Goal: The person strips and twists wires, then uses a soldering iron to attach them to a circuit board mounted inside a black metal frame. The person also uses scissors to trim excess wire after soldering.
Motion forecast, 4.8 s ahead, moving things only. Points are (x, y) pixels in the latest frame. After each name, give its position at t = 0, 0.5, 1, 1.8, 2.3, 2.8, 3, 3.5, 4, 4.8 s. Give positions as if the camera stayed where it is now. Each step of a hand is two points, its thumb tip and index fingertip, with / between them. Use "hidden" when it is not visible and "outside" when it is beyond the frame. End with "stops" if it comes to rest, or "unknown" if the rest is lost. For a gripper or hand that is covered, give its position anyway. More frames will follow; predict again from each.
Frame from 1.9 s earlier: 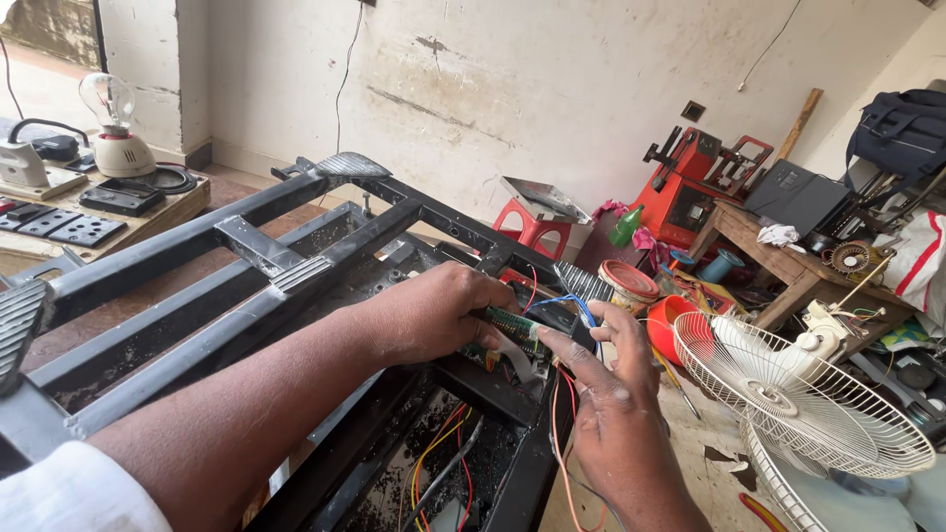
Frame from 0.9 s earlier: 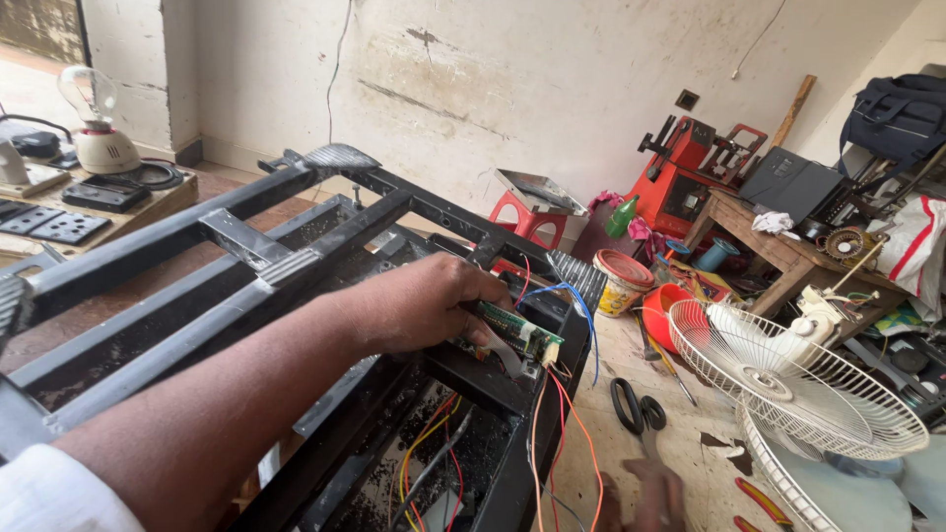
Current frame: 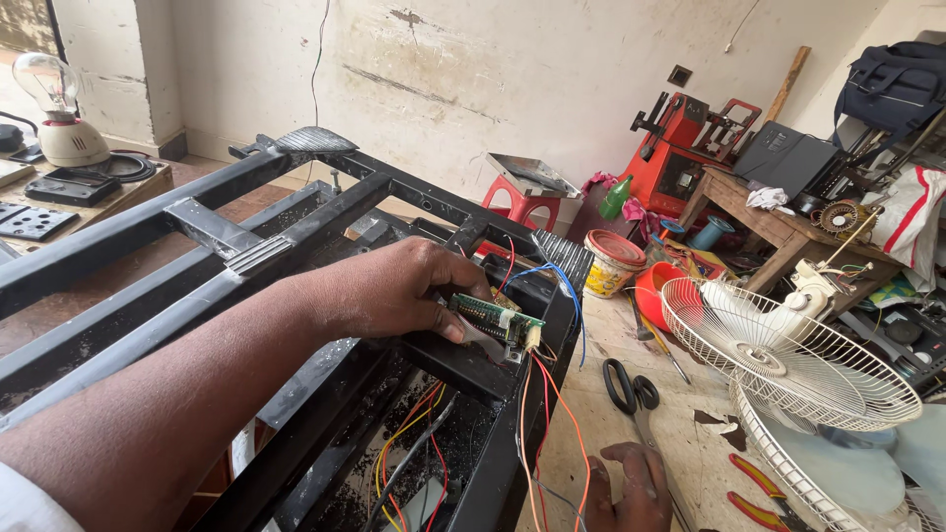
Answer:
pair of blue wires: (563, 278) (563, 278) (563, 278) (559, 275) (569, 264) (579, 219) (571, 217) stops
left hand: (463, 341)/(489, 312) (459, 345)/(485, 314) (470, 361)/(479, 325) (461, 357)/(483, 317) (472, 348)/(487, 319) (480, 340)/(498, 310) stops
right hand: (600, 466)/(610, 457) (598, 459)/(610, 457) (596, 465)/(607, 461) (572, 343)/(559, 348) (595, 311)/(589, 313) (609, 233)/(597, 223) (590, 251)/(585, 230) (590, 240)/(589, 231) (603, 240)/(596, 237) (600, 239)/(597, 236)

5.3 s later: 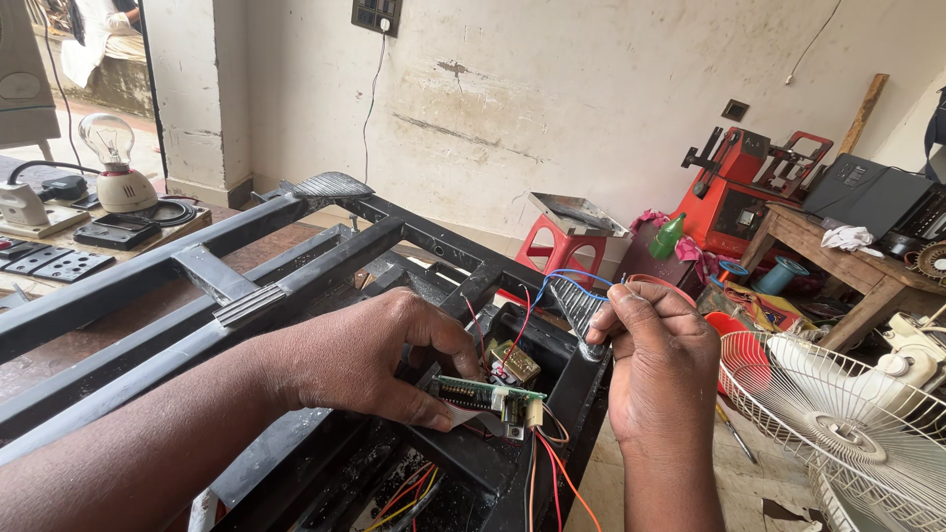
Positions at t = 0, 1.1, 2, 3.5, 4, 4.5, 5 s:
green circuit board: (489, 395) (493, 398) (493, 392) (490, 397) (490, 396) (487, 396) (465, 396)
pair of blue wires: (579, 275) (580, 278) (578, 278) (575, 279) (575, 278) (573, 273) (487, 326)
left hand: (453, 433)/(480, 386) (453, 434)/(483, 387) (463, 414)/(487, 377) (434, 446)/(482, 387) (443, 442)/(483, 385) (447, 431)/(476, 384) (471, 369)/(484, 323)
right hand: (622, 293)/(618, 291) (617, 297)/(613, 300) (612, 298)/(607, 301) (609, 300)/(604, 303) (605, 300)/(600, 305) (573, 314)/(580, 310) (493, 352)/(491, 352)

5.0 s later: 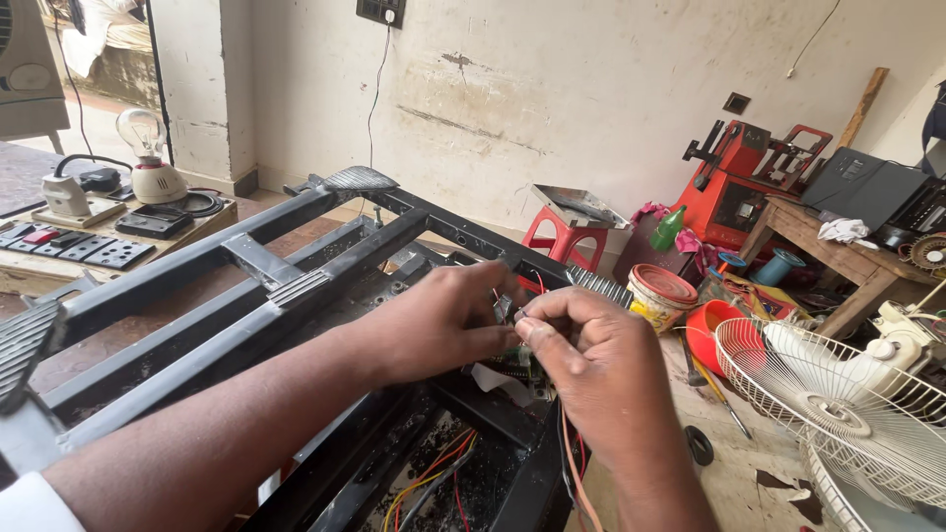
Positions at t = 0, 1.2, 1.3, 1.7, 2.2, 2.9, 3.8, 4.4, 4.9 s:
pair of blue wires: (520, 307) (537, 326) (537, 326) (560, 337) (550, 331) (555, 335) (548, 326) (549, 328) (550, 334)
left hand: (509, 343)/(516, 305) (526, 328)/(507, 341) (528, 331)/(507, 343) (519, 334)/(503, 335) (525, 332)/(504, 337) (530, 339)/(519, 339) (526, 332)/(512, 335) (521, 334)/(511, 334) (523, 337)/(507, 341)
right hand: (527, 329)/(525, 329) (563, 335)/(553, 327) (560, 329)/(548, 325) (520, 328)/(516, 310) (579, 309)/(576, 260) outside outside outside outside

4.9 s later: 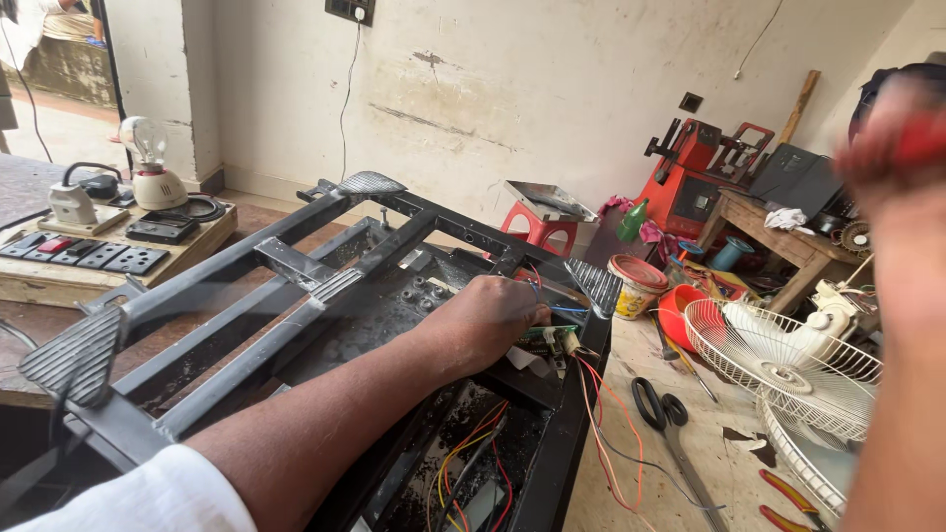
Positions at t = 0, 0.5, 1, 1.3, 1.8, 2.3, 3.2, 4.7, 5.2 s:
green circuit board: (547, 335) (547, 335) (547, 335) (547, 335) (547, 335) (584, 333) (591, 332) (599, 325) (609, 330)
pair of blue wires: (568, 310) (578, 320) (588, 330) (590, 328) (589, 340) (558, 295) hidden hidden hidden
red-handled soldering iron: (909, 145) (930, 416) (827, 413) (778, 412) (661, 326) (632, 314) (637, 309) (655, 309) (649, 310)
left hand: (547, 314)/(531, 319) (559, 321)/(540, 326) (569, 335)/(552, 337) (573, 331)/(561, 328) (571, 343)/(560, 338) (546, 301)/(539, 303) (568, 341)/(547, 341) (573, 345)/(581, 343) (579, 354)/(585, 354)
right hand: outside/(929, 89) (930, 346)/(895, 346) (900, 435)/(902, 426) (798, 453)/(786, 424) (628, 367)/(638, 338) (596, 350)/(613, 330) (593, 346)/(624, 335) (606, 342)/(650, 343) (608, 350)/(633, 338)

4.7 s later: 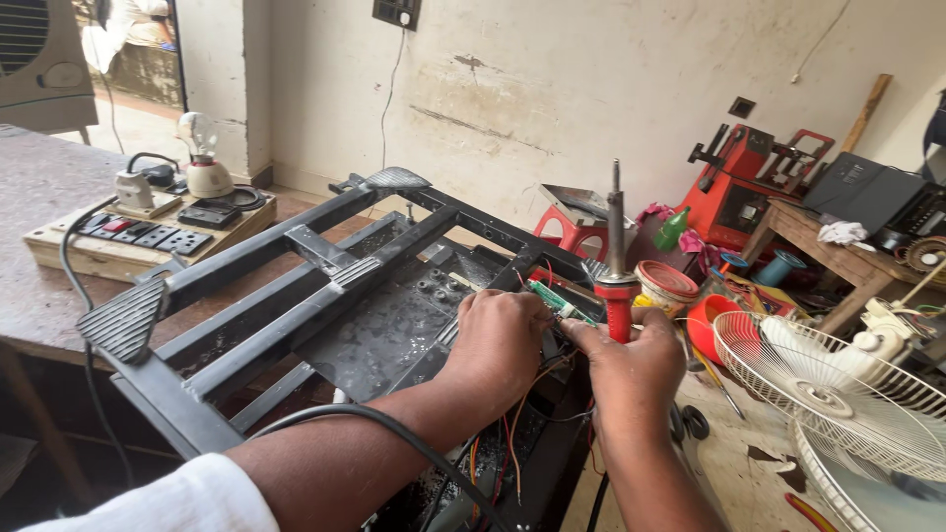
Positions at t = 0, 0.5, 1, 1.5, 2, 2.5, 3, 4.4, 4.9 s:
green circuit board: (551, 300) (559, 305) (559, 307) (557, 310) (565, 314) stops
red-handled soldering iron: (618, 293) (611, 292) (622, 296) (700, 333) (704, 360) (697, 339) (700, 321) (681, 303) (666, 297)
left hand: (536, 322)/(545, 322) (539, 331)/(547, 332) (537, 332)/(550, 326) (534, 323)/(547, 328) (537, 329)/(551, 337) (537, 325)/(547, 339) (541, 320)/(543, 313) (511, 324)/(523, 309) (515, 325)/(529, 308)
right hand: (569, 322)/(611, 325) (569, 329)/(595, 319) (599, 331)/(608, 317) (722, 368)/(727, 350) (765, 411)/(745, 361) (775, 382)/(748, 340) (779, 359)/(756, 316) (742, 336)/(733, 309) (725, 301)/(746, 316)

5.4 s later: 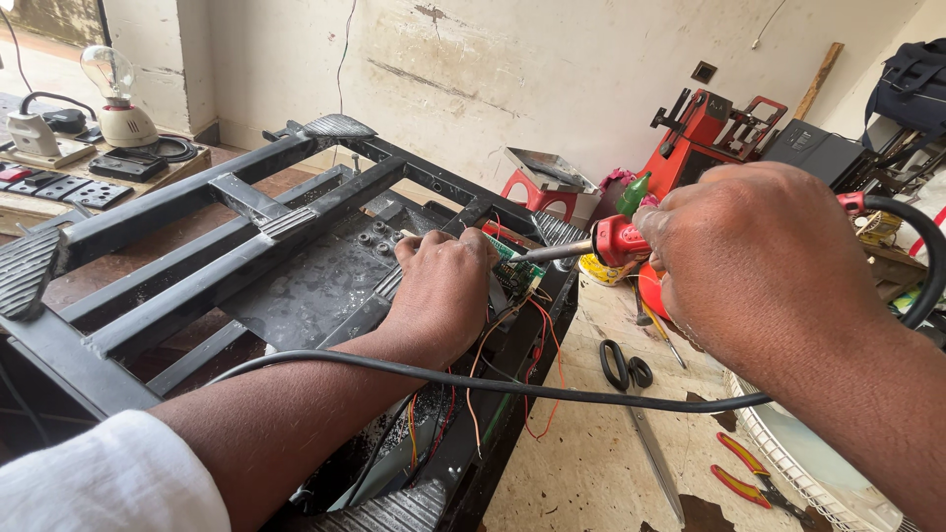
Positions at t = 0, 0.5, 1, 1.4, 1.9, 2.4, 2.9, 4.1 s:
red-handled soldering iron: (612, 241) (611, 239) (610, 241) (608, 242) (603, 241) (604, 240) (607, 237) (657, 235)
right hand: (680, 246)/(695, 259) (666, 239)/(687, 253) (666, 239)/(675, 247) (659, 245)/(670, 250) (665, 244)/(668, 249) (655, 239)/(664, 247) (655, 238)/(657, 240) (732, 260)/(707, 224)

